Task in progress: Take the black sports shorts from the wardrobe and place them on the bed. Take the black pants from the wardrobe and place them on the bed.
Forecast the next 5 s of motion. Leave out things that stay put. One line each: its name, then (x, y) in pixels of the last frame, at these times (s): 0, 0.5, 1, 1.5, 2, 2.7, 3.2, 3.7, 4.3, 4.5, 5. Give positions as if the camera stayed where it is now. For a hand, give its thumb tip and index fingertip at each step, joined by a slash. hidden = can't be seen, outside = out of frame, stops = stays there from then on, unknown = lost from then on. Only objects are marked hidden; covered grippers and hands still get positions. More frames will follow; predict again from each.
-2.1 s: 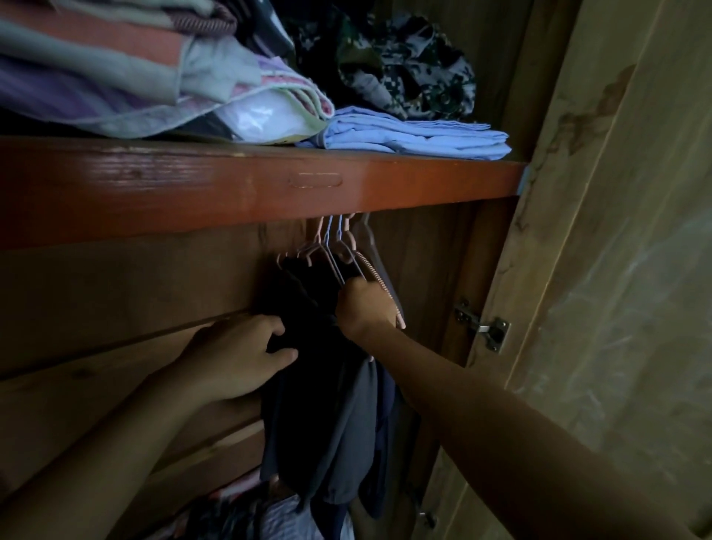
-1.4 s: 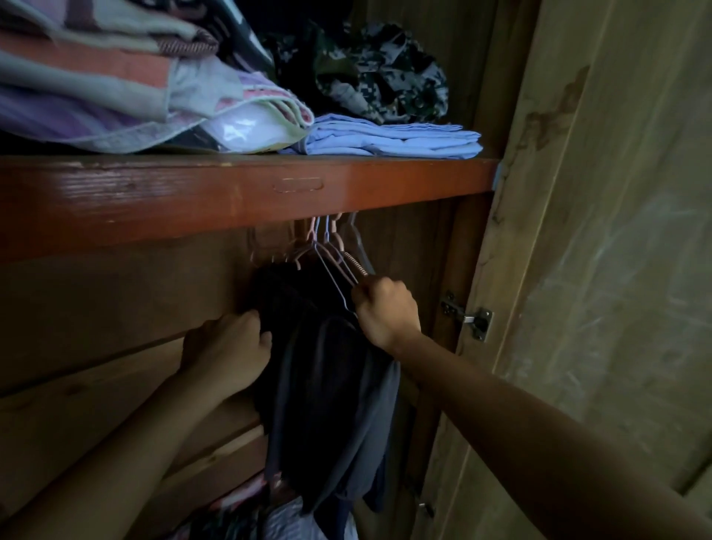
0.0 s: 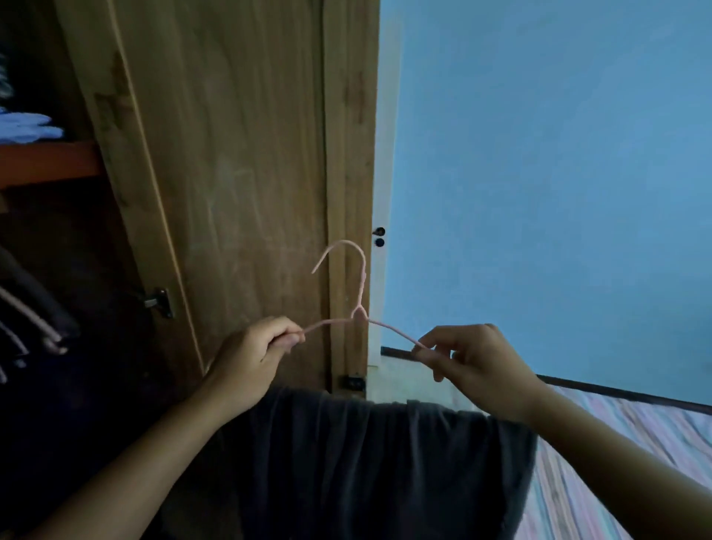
gray-black sports shorts on a thin pink hanger: (373, 462) (463, 466) outside outside outside outside outside outside outside hidden hidden
left hand: (293, 336)/(305, 345) (437, 340)/(451, 344) (518, 412)/(531, 396) outside outside outside outside outside (633, 530)/(640, 477) (522, 475)/(531, 410) (265, 419)/(280, 344)
right hand: (417, 350)/(415, 360) (576, 392)/(578, 406) outside outside outside outside outside outside outside/(682, 528) (564, 497)/(574, 459) (301, 403)/(313, 357)

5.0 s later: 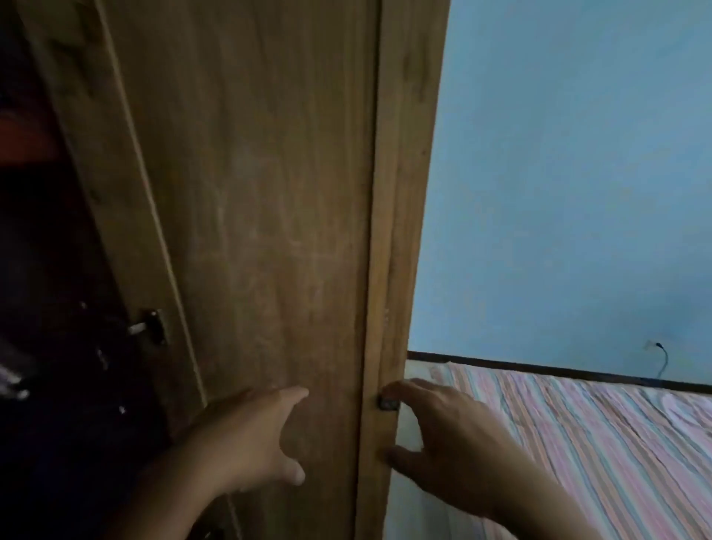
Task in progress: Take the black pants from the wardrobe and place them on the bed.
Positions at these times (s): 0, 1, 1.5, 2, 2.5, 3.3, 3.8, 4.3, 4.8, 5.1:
black pants on a blue wire hanger: hidden outside outside outside outside (333, 502) (558, 490) (630, 536) outside outside
left hand: (314, 470)/(311, 370) outside outside outside outside (245, 351)/(265, 354) (453, 331)/(479, 328) (569, 365)/(587, 371) (666, 483)/(684, 490) outside
right hand: (370, 449)/(368, 386) outside outside outside (29, 365)/(43, 382) (451, 382)/(465, 407) (660, 386)/(666, 407) outside outside outside

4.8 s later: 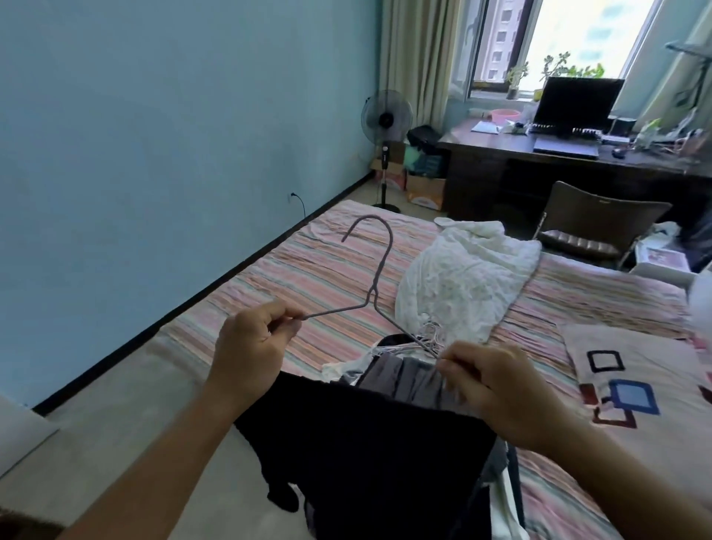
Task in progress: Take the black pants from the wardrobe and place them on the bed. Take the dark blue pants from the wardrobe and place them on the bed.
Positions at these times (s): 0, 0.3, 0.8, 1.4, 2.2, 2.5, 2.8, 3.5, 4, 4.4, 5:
black pants on a blue wire hanger: (367, 457) (409, 431) (434, 390) (430, 398) (410, 400) stops
left hand: (298, 321)/(306, 317) (367, 334)/(376, 332) (413, 328)/(418, 327) (417, 366)/(409, 336) (414, 344)/(403, 327) (408, 322)/(399, 310) (365, 319)/(346, 293) outside unknown
right hand: (439, 362)/(448, 378) (470, 368)/(475, 381) (479, 350)/(483, 356) (463, 353)/(460, 354) (436, 344)/(433, 338) (412, 315)/(411, 307) (382, 299)/(368, 281) (86, 512)/outside unknown

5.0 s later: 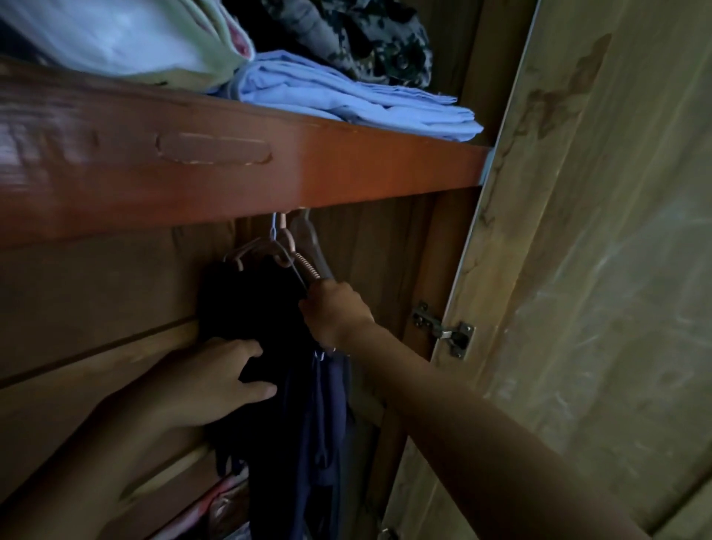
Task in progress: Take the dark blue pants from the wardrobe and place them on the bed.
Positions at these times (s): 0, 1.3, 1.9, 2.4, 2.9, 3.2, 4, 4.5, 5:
dark blue pants on a pale wire hanger: (289, 412) (318, 406) (430, 486) outside outside outside hidden hidden outside
left hand: (279, 382)/(268, 338) (275, 323)/(245, 257) (397, 342)/(409, 328) (637, 437)/(680, 438) outside outside unknown
right hand: (302, 301)/(311, 301) (377, 312)/(367, 335) (566, 408)/(584, 450) outside unknown

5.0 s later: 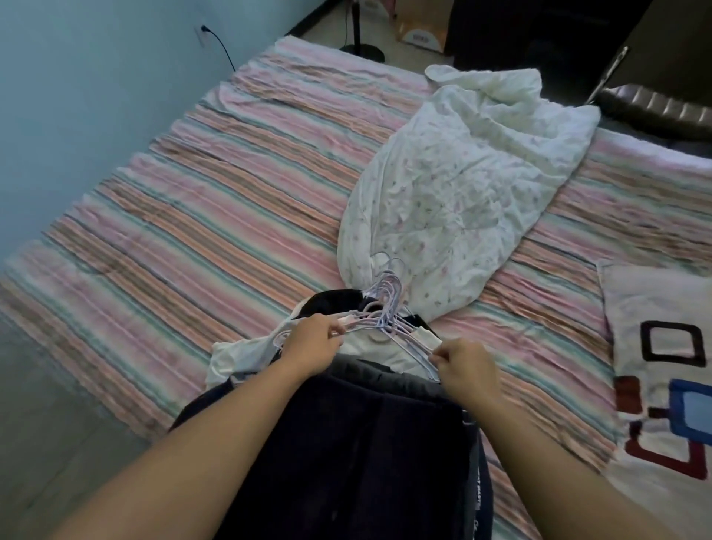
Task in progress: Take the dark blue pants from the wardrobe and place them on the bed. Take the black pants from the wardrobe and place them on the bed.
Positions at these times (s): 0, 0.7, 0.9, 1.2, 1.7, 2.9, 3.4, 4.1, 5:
dark blue pants on a pale wire hanger: (350, 462) (361, 461) (338, 460) (293, 466) stops
left hand: (343, 338)/(345, 331) (354, 378)/(341, 320) (331, 364)/(322, 315) (241, 387)/(238, 334) unknown
right hand: (433, 354)/(431, 359) (426, 351)/(420, 351) (407, 345)/(406, 343) (315, 354)/(315, 335) unknown

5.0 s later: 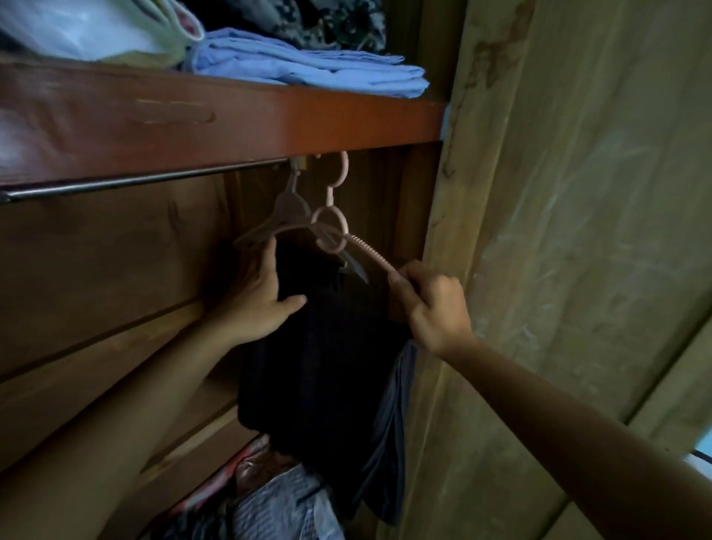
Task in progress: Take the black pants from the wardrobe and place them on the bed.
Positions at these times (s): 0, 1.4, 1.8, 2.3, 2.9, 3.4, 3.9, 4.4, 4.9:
black pants on a thick pink plastic hanger: (323, 384) outside outside outside outside outside outside outside outside
left hand: (304, 292)/(269, 234) outside outside unknown
right hand: (393, 271)/(393, 286) outside unknown

